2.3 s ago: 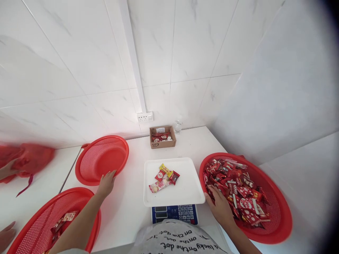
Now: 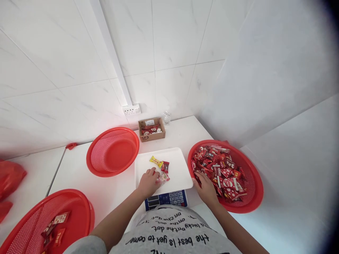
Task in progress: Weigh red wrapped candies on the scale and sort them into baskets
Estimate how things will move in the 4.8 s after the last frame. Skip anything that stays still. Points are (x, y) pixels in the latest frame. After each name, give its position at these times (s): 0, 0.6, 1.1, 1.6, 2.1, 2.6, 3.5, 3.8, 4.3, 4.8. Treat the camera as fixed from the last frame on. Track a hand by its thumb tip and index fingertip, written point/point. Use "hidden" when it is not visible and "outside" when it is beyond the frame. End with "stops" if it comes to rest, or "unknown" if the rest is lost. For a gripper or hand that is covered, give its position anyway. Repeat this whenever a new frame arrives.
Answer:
yellow wrapped candy: (156, 162) (156, 162) (145, 153) (119, 140) stops
long pink and white candy packet: (163, 178) (160, 167) (145, 159) (130, 152) stops
dark red wrapped candy: (165, 167) (165, 167) (165, 167) (166, 165) (136, 164) (104, 163) stops
small red and white candy: hidden hidden hidden hidden hidden hidden (160, 173) (154, 168) (153, 168) (149, 168)
red candy with dark label: hidden hidden hidden hidden hidden hidden (172, 170) (170, 168) (168, 170) (160, 165)
orange-red candy packet with cream ends: hidden hidden hidden hidden hidden hidden hidden hidden (199, 167) (169, 174)
left hand: (159, 183)/(160, 177) (154, 172)/(161, 163) (139, 159)/(143, 154) (166, 171)/(168, 164) (131, 155)/(131, 150) (150, 170)/(149, 165) (159, 179)/(159, 168) (167, 186)/(169, 172) (166, 185)/(168, 173) (163, 182)/(164, 170)
right hand: (194, 179)/(193, 173) (194, 179)/(193, 173) (193, 179)/(193, 173) (193, 179)/(193, 174) (195, 177)/(194, 172) (202, 177)/(197, 167) (185, 170)/(184, 158) (203, 172)/(201, 163) (201, 167)/(199, 162) (194, 173)/(192, 165)

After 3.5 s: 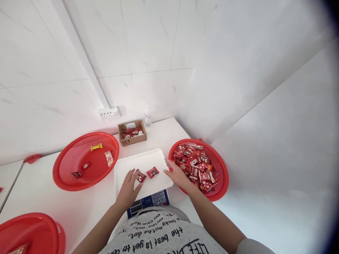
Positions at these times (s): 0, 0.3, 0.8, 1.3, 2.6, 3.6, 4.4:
small red and white candy: (141, 177) (135, 173) (134, 173) (130, 173) (130, 173) (131, 168) hidden
red candy with dark label: (153, 172) (151, 171) (148, 172) (141, 169) (141, 169) (141, 163) (146, 163)
orange-red candy packet with cream ends: hidden hidden (177, 166) (150, 177) stops
left hand: (140, 183)/(140, 172) (149, 189)/(150, 174) (148, 189)/(149, 176) (145, 186)/(145, 173) (141, 194)/(140, 180) (148, 182)/(148, 168) (148, 180)/(149, 165)
right hand: (165, 171)/(164, 159) (182, 170)/(180, 162) (179, 166)/(178, 161) (174, 172)/(172, 164) (166, 168)/(166, 164) (169, 174)/(169, 165) (170, 174)/(170, 165)

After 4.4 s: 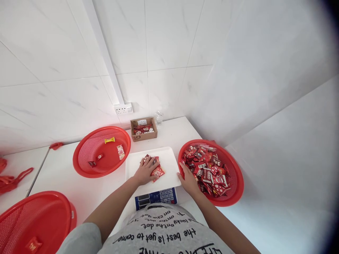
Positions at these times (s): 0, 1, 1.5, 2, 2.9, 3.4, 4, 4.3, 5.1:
red plastic basket: (34, 227) (34, 227) (34, 227) (34, 227) (34, 227) (34, 227) (8, 199) (59, 164) (88, 156)
red plastic basket: (102, 152) (102, 152) (102, 152) (102, 152) (102, 152) (88, 169) (22, 241) stops
red candy with dark label: (156, 159) (156, 164) (156, 163) (157, 170) (155, 173) stops
orange-red candy packet with cream ends: (158, 173) (152, 173) hidden hidden (143, 175) stops
dark red candy with white emblem: hidden (149, 159) hidden hidden (154, 163) stops
left hand: (157, 176)/(158, 162) (155, 174)/(157, 163) (156, 163)/(151, 155) (159, 173)/(160, 161) (84, 174)/(65, 177) (75, 184)/(48, 188) (56, 207)/(58, 188) (49, 208)/(64, 186) (101, 175)/(107, 167)

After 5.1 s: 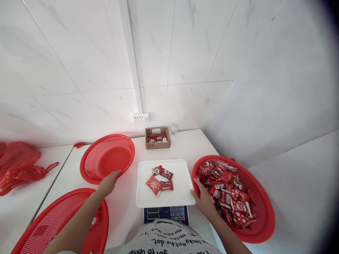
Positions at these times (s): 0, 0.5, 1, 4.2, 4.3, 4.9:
red plastic basket: (108, 158) (113, 156) (113, 156) hidden (112, 171) (112, 171)
red plastic basket: (61, 229) (59, 229) (92, 200) stops
left hand: (115, 178)/(121, 170) (101, 192)/(91, 180) (95, 184)/(94, 172) unknown
right hand: (193, 189)/(194, 179) (193, 189)/(194, 179) (194, 190)/(194, 179) (202, 190)/(203, 180) (203, 189)/(203, 181) (201, 184)/(199, 178)

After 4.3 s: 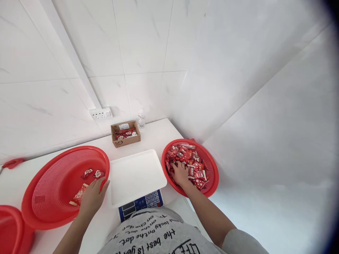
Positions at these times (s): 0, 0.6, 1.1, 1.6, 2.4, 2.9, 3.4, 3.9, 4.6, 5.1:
red packet with heart print: hidden hidden (161, 167) (127, 178) (129, 176) (129, 176) (129, 176) (129, 176) (129, 176) (130, 173)
small red wrapped candy: hidden hidden hidden hidden (177, 165) (135, 185) (135, 186) (135, 185) (136, 188) hidden
red and black wrapped candy: hidden hidden hidden hidden hidden hidden hidden (170, 168) (145, 182) (145, 182)
left hand: (106, 182)/(104, 180) (123, 184)/(124, 180) (131, 186)/(133, 181) (125, 182)/(128, 178) (128, 191)/(132, 186) (130, 193)/(132, 183) (131, 193)/(134, 185) (131, 195)/(134, 187) (136, 194)/(138, 183) (144, 184)/(142, 172)
right hand: (172, 172)/(171, 164) (170, 167)/(168, 163) (165, 168)/(160, 162) (170, 174)/(166, 167) (172, 164)/(171, 163) (172, 176)/(170, 171) (170, 168)/(169, 169) (171, 167)/(170, 171) (172, 176)/(168, 172) (176, 183)/(168, 179)

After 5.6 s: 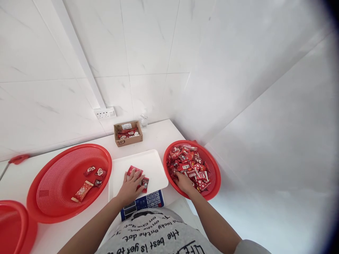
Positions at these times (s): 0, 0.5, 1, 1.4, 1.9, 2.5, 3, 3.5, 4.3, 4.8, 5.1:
small red wrapped candy: hidden hidden (135, 185) (133, 185) (136, 183) (127, 185) (129, 187) (128, 184) hidden hidden hidden
red candy packet with black and white lettering: hidden hidden hidden (180, 171) (156, 173) (152, 177) (148, 173) (149, 171) (146, 175) (145, 178) (146, 178)
left hand: (143, 186)/(145, 176) (140, 187)/(145, 178) (136, 185)/(137, 174) (132, 187)/(132, 176) (139, 181)/(139, 172) (129, 182)/(128, 187) (132, 183)/(133, 188) (144, 195)/(144, 181) (139, 188)/(140, 177) (136, 194)/(138, 182) (137, 191)/(138, 177)
right hand: (176, 179)/(173, 174) (174, 178)/(173, 169) (178, 175)/(175, 172) (179, 171)/(178, 168) (158, 173)/(159, 170) (153, 177)/(152, 173) (153, 178)/(150, 168) (141, 190)/(141, 191) (147, 180)/(147, 173) (148, 182)/(147, 176) (148, 184)/(146, 176)

